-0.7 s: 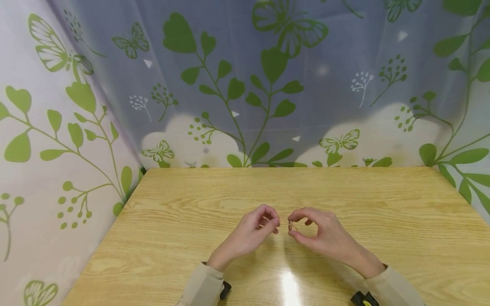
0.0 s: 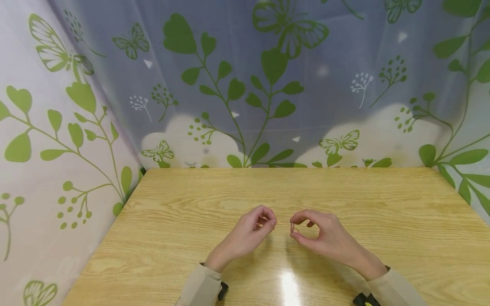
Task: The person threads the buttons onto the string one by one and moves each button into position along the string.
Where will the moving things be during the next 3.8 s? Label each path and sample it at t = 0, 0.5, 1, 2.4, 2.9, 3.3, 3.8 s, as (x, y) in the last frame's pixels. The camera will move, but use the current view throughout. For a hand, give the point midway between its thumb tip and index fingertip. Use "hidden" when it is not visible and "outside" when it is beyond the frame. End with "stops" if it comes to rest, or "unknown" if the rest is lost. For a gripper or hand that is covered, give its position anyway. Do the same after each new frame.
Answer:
mauve round button: (292, 228) (292, 230) (294, 232) (302, 235) (305, 236) (309, 238) (312, 238)
left hand: (274, 218) (270, 217) (268, 218) (263, 215) stops
right hand: (290, 226) (290, 227) (291, 229) (299, 232) (302, 233) (305, 234) (307, 235)

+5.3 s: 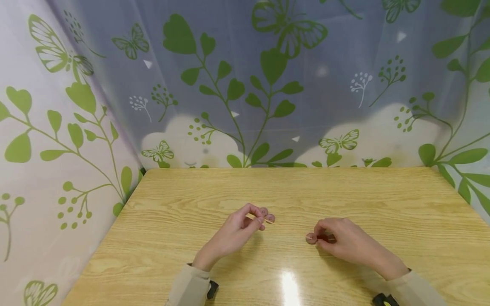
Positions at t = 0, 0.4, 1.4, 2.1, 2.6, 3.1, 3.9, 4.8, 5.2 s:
thin yellow string: (277, 225) (278, 225) (279, 226) (279, 225) (281, 224) (284, 224) (287, 226) stops
left hand: (262, 216) (266, 217) (272, 220) (273, 221) (272, 216) (265, 214) (258, 215) stops
right hand: (312, 235) (304, 228) (282, 226) (280, 225) (282, 223) (285, 223) (288, 225) stops

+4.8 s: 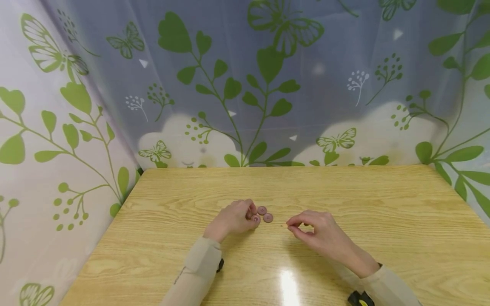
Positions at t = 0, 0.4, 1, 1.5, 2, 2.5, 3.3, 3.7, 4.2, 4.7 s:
mauve round button: (256, 219) (254, 217) (254, 214) (255, 213) (256, 214) (257, 214) (265, 216) (269, 219) (272, 221) (277, 224)
left hand: (255, 215) (255, 215) (252, 214) (254, 213) (259, 212) (260, 213) (265, 214) (267, 216) (271, 219) (276, 222)

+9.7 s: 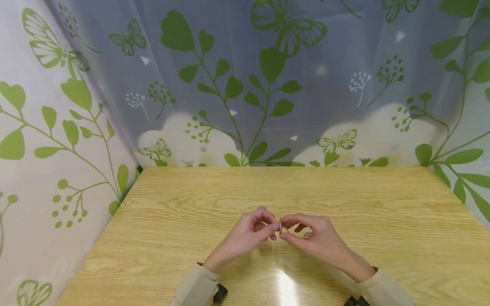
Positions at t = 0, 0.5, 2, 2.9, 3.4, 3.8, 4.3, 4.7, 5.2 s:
mauve round button: (280, 229) (281, 230) (283, 233) (285, 235) (286, 236) (289, 237) (293, 238) (295, 239) (298, 240)
left hand: (277, 223) (277, 224) (268, 222) (265, 222) (264, 219) stops
right hand: (280, 225) (279, 227) (282, 229) (284, 231) (284, 232) (287, 233) (291, 235) (294, 237) (298, 238)

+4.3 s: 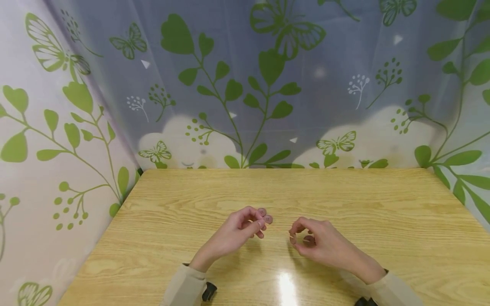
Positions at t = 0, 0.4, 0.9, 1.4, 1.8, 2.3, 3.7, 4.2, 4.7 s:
right hand: (291, 237) (294, 238) (297, 239) (300, 240) (299, 241) (296, 238) (285, 230) (280, 230) (276, 229)

